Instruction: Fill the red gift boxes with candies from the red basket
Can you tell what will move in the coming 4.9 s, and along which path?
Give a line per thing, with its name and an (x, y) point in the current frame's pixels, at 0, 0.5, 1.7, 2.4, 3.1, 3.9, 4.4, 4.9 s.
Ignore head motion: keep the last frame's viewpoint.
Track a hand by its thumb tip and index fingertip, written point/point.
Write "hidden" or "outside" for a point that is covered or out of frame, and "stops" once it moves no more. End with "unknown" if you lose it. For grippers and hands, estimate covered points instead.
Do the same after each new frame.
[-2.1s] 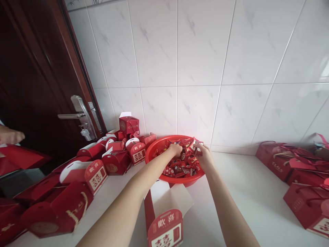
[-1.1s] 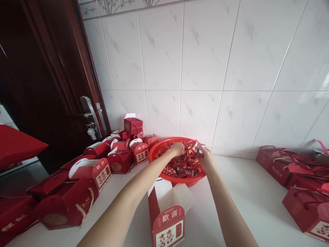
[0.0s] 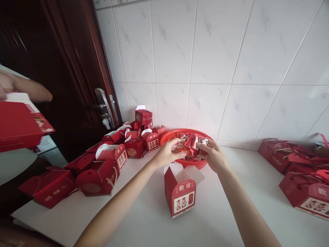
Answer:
red gift box with double-happiness label: (180, 191) (181, 195) (190, 191) stops
handful of red wrapped candies: (191, 145) (183, 164) (192, 174) (191, 176) (189, 189) (187, 190) stops
left hand: (188, 154)/(187, 144) (170, 178)/(167, 179) (177, 179)/(190, 172) (177, 181)/(187, 173) (175, 181)/(190, 168) stops
right hand: (196, 142)/(196, 141) (183, 163)/(187, 162) (194, 178)/(191, 178) (192, 177)/(187, 174) (197, 182)/(189, 184) (191, 184)/(190, 188) (191, 191)/(183, 195) (198, 196)/(202, 203)

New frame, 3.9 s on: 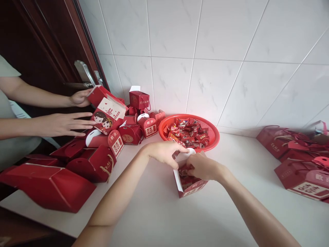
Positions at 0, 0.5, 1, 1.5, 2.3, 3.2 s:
red gift box with double-happiness label: (190, 178) (189, 178) (190, 178) (189, 179) (190, 182) (195, 186)
right hand: (191, 171)/(191, 175) (192, 178)/(184, 181) (202, 186)/(204, 192) (204, 177)/(208, 171) (199, 186)/(199, 184) (202, 174)/(200, 171)

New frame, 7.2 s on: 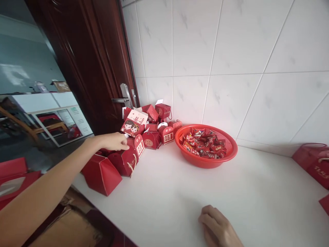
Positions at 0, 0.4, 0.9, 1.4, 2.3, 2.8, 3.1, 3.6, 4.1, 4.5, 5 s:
dark red gift box with rope handles: (125, 160) (145, 169) (208, 191) (207, 190) (185, 180) (182, 182) (187, 181) (188, 180) (191, 182) (193, 182) (193, 179)
left hand: (130, 148)/(117, 151) (148, 158)/(141, 152) (219, 182)/(212, 189) unknown
right hand: (207, 224)/(199, 226) (209, 216)/(201, 219) (215, 195)/(218, 181) (217, 198)/(222, 177) (207, 182)/(208, 187) (198, 199)/(192, 189) (199, 203)/(194, 196) (201, 200)/(196, 190) (201, 212)/(201, 211) (201, 203)/(202, 213) (210, 188)/(208, 190)

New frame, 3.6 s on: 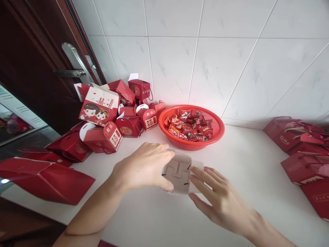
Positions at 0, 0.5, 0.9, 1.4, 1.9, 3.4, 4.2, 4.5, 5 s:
handful of red wrapped candies: hidden hidden hidden hidden hidden (188, 122) (186, 116) (192, 117) (206, 115)
left hand: (172, 188)/(172, 165) (178, 189)/(180, 164) (178, 187)/(177, 167) (186, 177)/(181, 166) (192, 154)/(195, 158) (193, 118)/(189, 119) (191, 111)/(188, 111) (194, 114)/(191, 112) (195, 121)/(195, 120)
right hand: (194, 191)/(188, 181) (192, 199)/(192, 198) (192, 191)/(194, 200) (201, 176)/(199, 177) (201, 172)/(192, 165) (194, 158)/(194, 168) (192, 116)/(193, 116) (191, 115)/(192, 119) (206, 110)/(205, 114)

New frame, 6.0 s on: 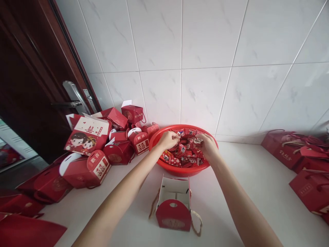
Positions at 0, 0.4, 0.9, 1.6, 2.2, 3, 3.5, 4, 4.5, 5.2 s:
handful of red wrapped candies: (197, 142) (198, 142) (199, 140) (192, 142) (199, 143) (200, 142) (200, 143) (197, 142) (199, 143) (206, 141)
left hand: (176, 140)/(180, 143) (187, 156)/(193, 155) (188, 144)/(188, 140) (190, 142)/(190, 138) (187, 156)/(189, 153) (185, 141)/(187, 143) (184, 138)/(187, 139) (186, 136)/(188, 135) (188, 149)/(190, 148) (186, 166)/(195, 155)
right hand: (195, 135)/(197, 135) (196, 134)/(198, 134) (198, 134)/(197, 134) (189, 141)/(191, 139) (194, 137)/(199, 137) (197, 138)/(199, 135) (196, 137)/(199, 135) (192, 140)/(196, 136) (195, 137)/(199, 136) (201, 134)/(207, 135)

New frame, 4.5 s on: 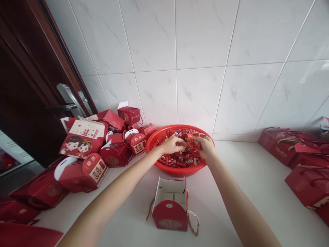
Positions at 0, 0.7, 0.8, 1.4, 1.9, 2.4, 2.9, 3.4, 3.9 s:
handful of red wrapped candies: (196, 143) (203, 141) (203, 141) (202, 141) (202, 141) (201, 142) (200, 142) (200, 141) (197, 144)
left hand: (185, 149)/(187, 148) (184, 166)/(192, 155) (185, 162)/(192, 154) (183, 143)/(183, 135) (181, 141)/(181, 136) (176, 140)/(180, 137) (172, 165)/(178, 159) (172, 151)/(172, 147) (173, 149)/(173, 145)
right hand: (191, 138)/(196, 136) (198, 134)/(204, 134) (198, 134)/(205, 134) (198, 135)/(204, 133) (198, 135)/(203, 132) (197, 135)/(200, 133) (196, 135)/(199, 133) (199, 132)/(197, 132) (193, 137)/(195, 134)

